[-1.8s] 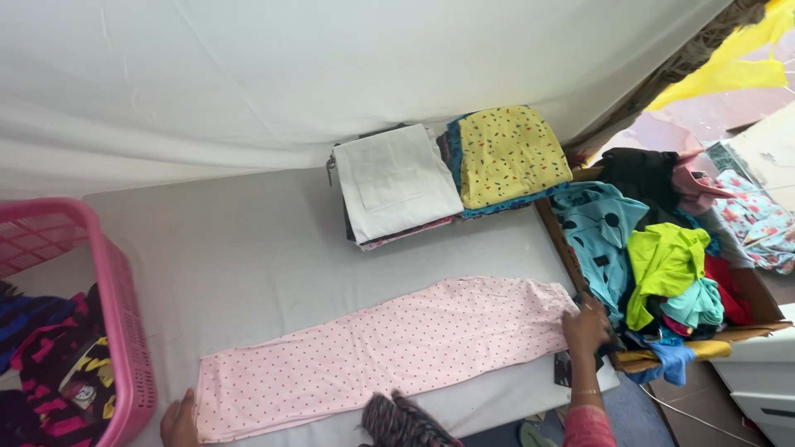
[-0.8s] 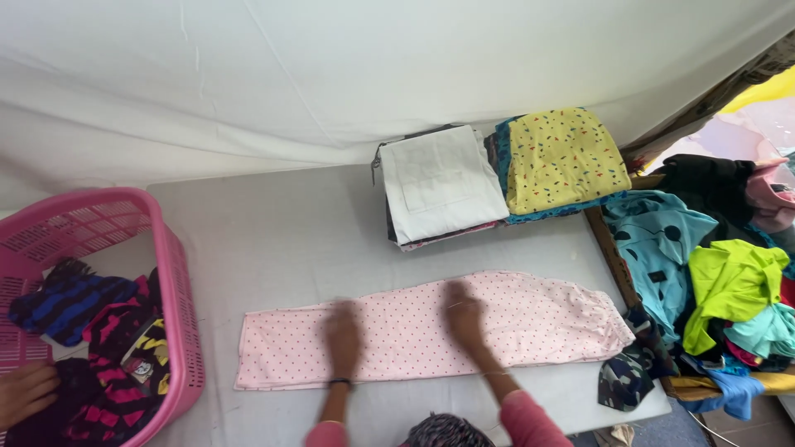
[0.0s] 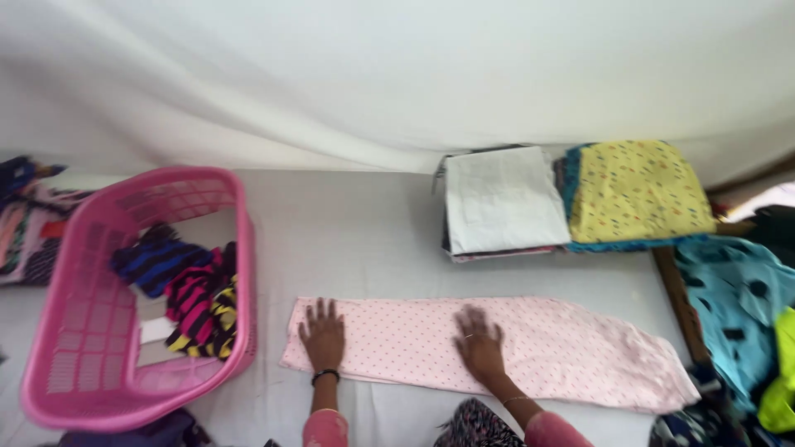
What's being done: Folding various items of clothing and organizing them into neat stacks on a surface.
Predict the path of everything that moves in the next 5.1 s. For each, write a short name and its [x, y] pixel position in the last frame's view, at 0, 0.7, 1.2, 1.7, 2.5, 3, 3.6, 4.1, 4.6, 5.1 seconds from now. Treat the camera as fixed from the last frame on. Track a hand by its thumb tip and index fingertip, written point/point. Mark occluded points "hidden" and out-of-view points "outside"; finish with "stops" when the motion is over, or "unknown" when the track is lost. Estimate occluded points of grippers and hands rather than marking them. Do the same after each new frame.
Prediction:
pink dotted pants: [491, 345] [491, 345] [491, 345] [491, 345] [491, 345] [491, 345] [583, 318] [591, 331] [617, 345] [634, 351]
left hand: [343, 316]/[332, 297] outside outside [317, 345]/[308, 351] [402, 322]/[393, 298] unknown
right hand: [445, 348]/[442, 321] [396, 352]/[386, 327] [370, 359]/[365, 330] [355, 360]/[348, 330] [517, 333]/[526, 311] [633, 347]/[655, 338] [536, 359]/[540, 341] [555, 335]/[558, 332] [695, 366]/[689, 358] [643, 350]/[655, 351]

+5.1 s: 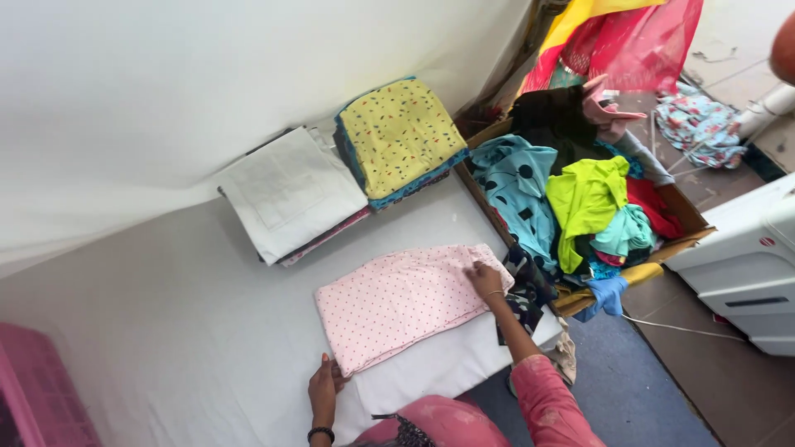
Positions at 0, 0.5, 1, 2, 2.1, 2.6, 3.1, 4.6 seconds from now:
pink dotted pants: [410, 304] [419, 299] [415, 324] [384, 364] [374, 345] [351, 317] [341, 313] [334, 278]
left hand: [324, 354]/[341, 364] [361, 346]/[358, 362] [367, 341]/[340, 320] [390, 441]/[399, 431] [381, 418]/[383, 403] [321, 321]/[315, 312] [332, 373]/[321, 370] [323, 301]/[322, 289]
right hand: [464, 270]/[475, 264] [447, 298]/[460, 273] [408, 323]/[398, 315] [459, 397]/[453, 397] [442, 367]/[430, 359] [361, 276]/[359, 264] [399, 314]/[405, 309] [357, 258]/[357, 238]

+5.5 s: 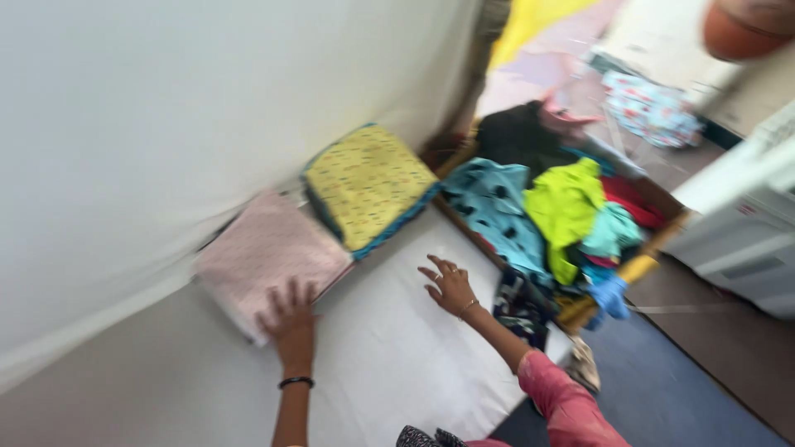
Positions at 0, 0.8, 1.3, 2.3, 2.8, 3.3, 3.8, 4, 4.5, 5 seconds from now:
light blue polka-dot shirt: [497, 211] [500, 204] [352, 295] outside [348, 422] [352, 406] [351, 413] [334, 436] [324, 392] [288, 428]
left hand: [314, 309]/[292, 284] [381, 343]/[360, 322] [383, 324]/[348, 298] outside outside outside/[331, 418] outside outside [207, 422]/[217, 413] outside
right hand: [429, 286]/[422, 265] [500, 209]/[505, 194] [407, 275]/[397, 265] [251, 370]/[270, 354] [415, 366]/[397, 359] [412, 358]/[430, 340] [410, 376]/[424, 343] outside/[358, 409] [412, 306]/[398, 290] [473, 363]/[452, 367]

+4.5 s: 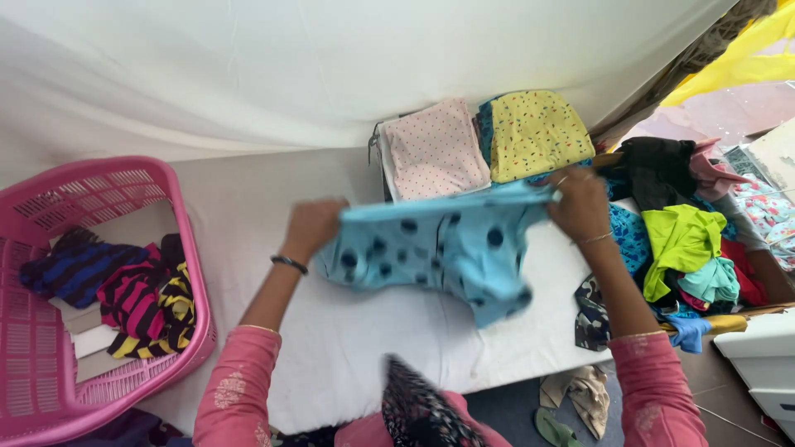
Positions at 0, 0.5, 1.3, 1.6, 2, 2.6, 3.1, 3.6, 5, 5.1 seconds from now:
light blue polka-dot shirt: [435, 248] [377, 270] [381, 322] [383, 317] [385, 327] [378, 318] [386, 304] [391, 298] [394, 273] [389, 276]
left hand: [339, 223]/[347, 221] [290, 332]/[303, 313] [307, 298]/[297, 268] [290, 291]/[285, 285] [277, 297]/[269, 292] [242, 274]/[236, 279] [249, 263]/[244, 260] [259, 247]/[242, 246] [285, 314]/[282, 303] [283, 300]/[285, 299]
right hand: [548, 212]/[544, 195] [553, 296]/[534, 290] [440, 226]/[453, 228] [431, 253]/[428, 255] [464, 261]/[477, 225] [455, 235]/[459, 230] [491, 234]/[490, 223] [490, 224]/[495, 214] [546, 261]/[534, 267] [534, 243]/[517, 251]

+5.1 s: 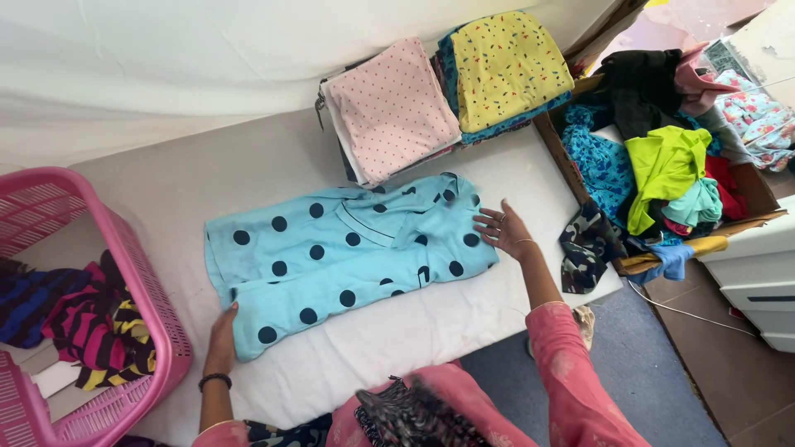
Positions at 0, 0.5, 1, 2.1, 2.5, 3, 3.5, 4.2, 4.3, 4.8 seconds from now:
light blue polka-dot shirt: [352, 261] [350, 266] [357, 265] [368, 294] [369, 288] [374, 313] [371, 310] [367, 314] [364, 318] [371, 326]
left hand: [237, 311]/[240, 306] [246, 344]/[247, 346] [265, 369]/[246, 382] [396, 249]/[406, 230] [426, 199]/[426, 181] [376, 279]/[377, 279] [232, 297]/[229, 300] [234, 338]/[202, 345] [231, 330]/[197, 336] [242, 321]/[222, 303]
right hand: [501, 206]/[484, 216] [483, 266]/[494, 264] [498, 283]/[506, 271] [443, 279]/[454, 252] [444, 280]/[455, 255] [451, 276]/[449, 270] [462, 277]/[461, 270] [463, 283]/[480, 272] [460, 268]/[483, 247] [449, 233]/[457, 222]

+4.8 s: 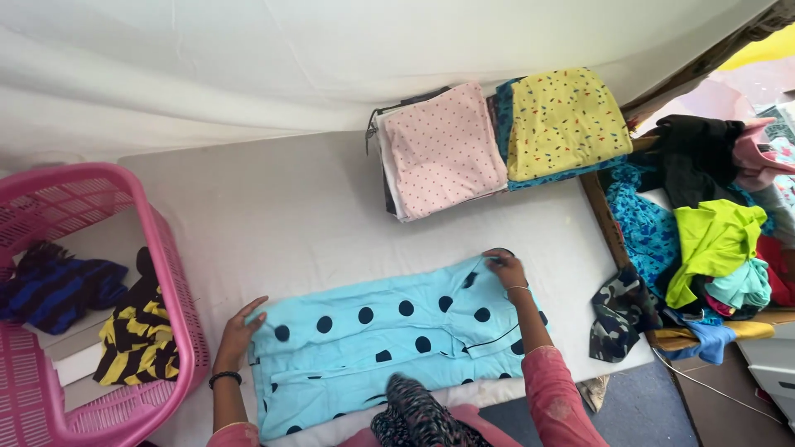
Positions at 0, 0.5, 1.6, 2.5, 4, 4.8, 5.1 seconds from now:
light blue polka-dot shirt: [391, 345] [390, 342] [387, 330] [396, 328] [419, 310] [413, 311] [411, 312]
left hand: [269, 318]/[253, 297] [265, 312]/[259, 305] [236, 322]/[210, 312] [251, 313]/[231, 309] [343, 295]/[335, 286] [318, 356]/[309, 352] [332, 358]/[312, 340]
right hand: [483, 265]/[492, 255] [487, 256]/[484, 246] [465, 322]/[454, 314] [325, 403]/[323, 398] [367, 381]/[363, 374] [344, 320]/[344, 306] [301, 339]/[296, 317]

